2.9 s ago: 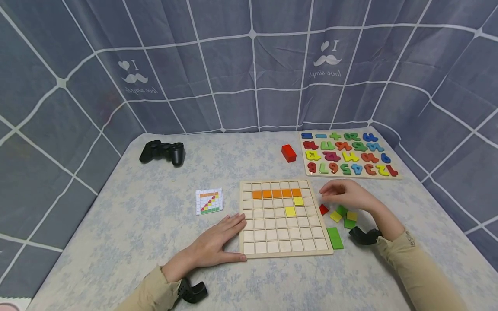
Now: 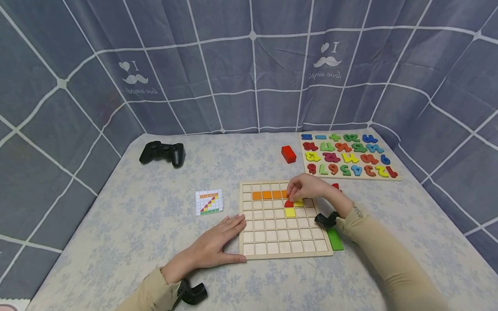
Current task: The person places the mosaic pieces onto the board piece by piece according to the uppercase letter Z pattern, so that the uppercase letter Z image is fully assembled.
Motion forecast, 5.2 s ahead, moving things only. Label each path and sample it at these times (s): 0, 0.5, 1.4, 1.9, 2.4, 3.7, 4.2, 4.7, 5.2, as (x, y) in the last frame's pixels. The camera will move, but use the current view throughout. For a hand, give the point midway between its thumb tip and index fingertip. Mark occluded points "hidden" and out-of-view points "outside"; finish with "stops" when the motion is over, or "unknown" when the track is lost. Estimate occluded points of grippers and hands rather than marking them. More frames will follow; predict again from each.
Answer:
red quarter-circle tile: hidden hidden (339, 195) (339, 193) (339, 193) (289, 205) (280, 214) stops
right hand: (287, 199) (304, 192) (335, 188) (336, 191) (336, 195) (289, 204) (279, 212) (297, 204) (327, 208)

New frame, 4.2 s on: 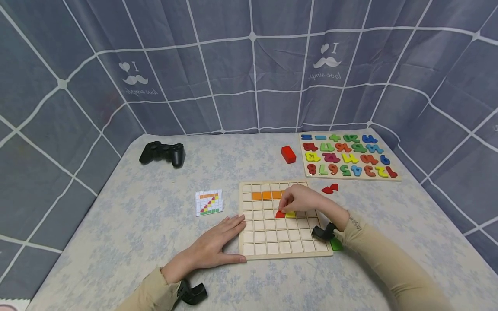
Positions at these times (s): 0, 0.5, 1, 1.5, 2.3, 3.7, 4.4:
yellow square tile: (335, 218) (335, 218) (335, 218) (336, 218) (334, 217) (282, 221) (281, 224)
right hand: (279, 212) (297, 204) (327, 209) (332, 215) (330, 219) (281, 220) (293, 212)

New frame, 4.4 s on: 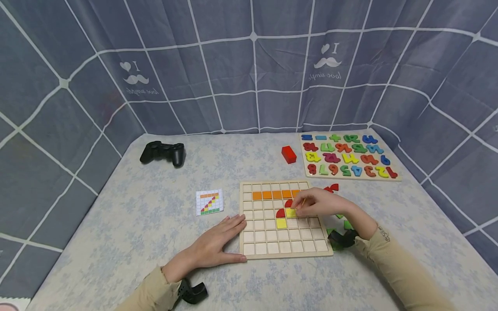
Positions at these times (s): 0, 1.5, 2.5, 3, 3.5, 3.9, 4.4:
red quarter-circle tile: (335, 187) (335, 187) (338, 190) (313, 200) (274, 221) (270, 225) (271, 225)
right hand: (293, 212) (336, 185) (332, 190) (312, 199) (272, 216) (268, 223) (283, 213)

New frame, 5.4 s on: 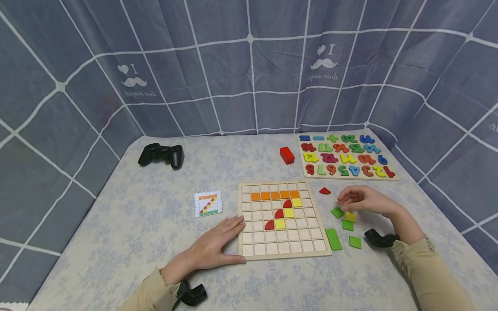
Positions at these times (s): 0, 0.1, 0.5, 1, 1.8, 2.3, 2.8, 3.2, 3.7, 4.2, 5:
yellow square tile: (350, 217) (350, 217) (350, 217) (351, 216) (350, 217) (350, 216) (351, 215) (351, 215) (334, 208) (285, 225) (271, 236)
right hand: (338, 205) (340, 206) (344, 207) (346, 210) (347, 213) (346, 215) (347, 217) (349, 218) (333, 210) (287, 224) (275, 233)

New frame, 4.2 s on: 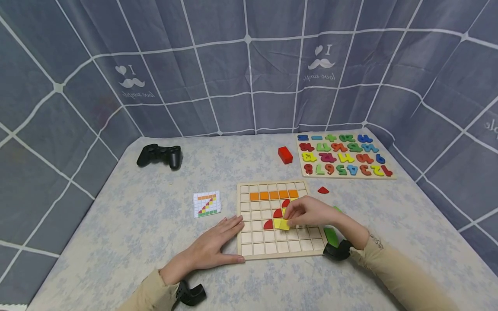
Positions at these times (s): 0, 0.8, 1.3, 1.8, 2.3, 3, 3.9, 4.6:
yellow square tile: (284, 225) (270, 235) stops
red quarter-circle tile: (323, 190) (323, 190) (323, 190) (323, 190) (322, 190) (322, 189) (305, 196) (260, 231)
right hand: (285, 224) (274, 232) (301, 206) (321, 185) (322, 187) (320, 189) (302, 195) (258, 229)

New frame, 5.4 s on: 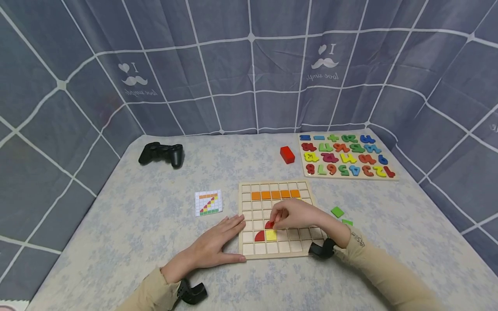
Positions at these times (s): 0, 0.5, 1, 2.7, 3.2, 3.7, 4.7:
green square tile: (338, 212) (338, 212) (338, 212) (338, 209) (307, 221) (266, 241) (260, 248)
right hand: (271, 227) (304, 212) (328, 203) (335, 211) (306, 218) (266, 239) (286, 239)

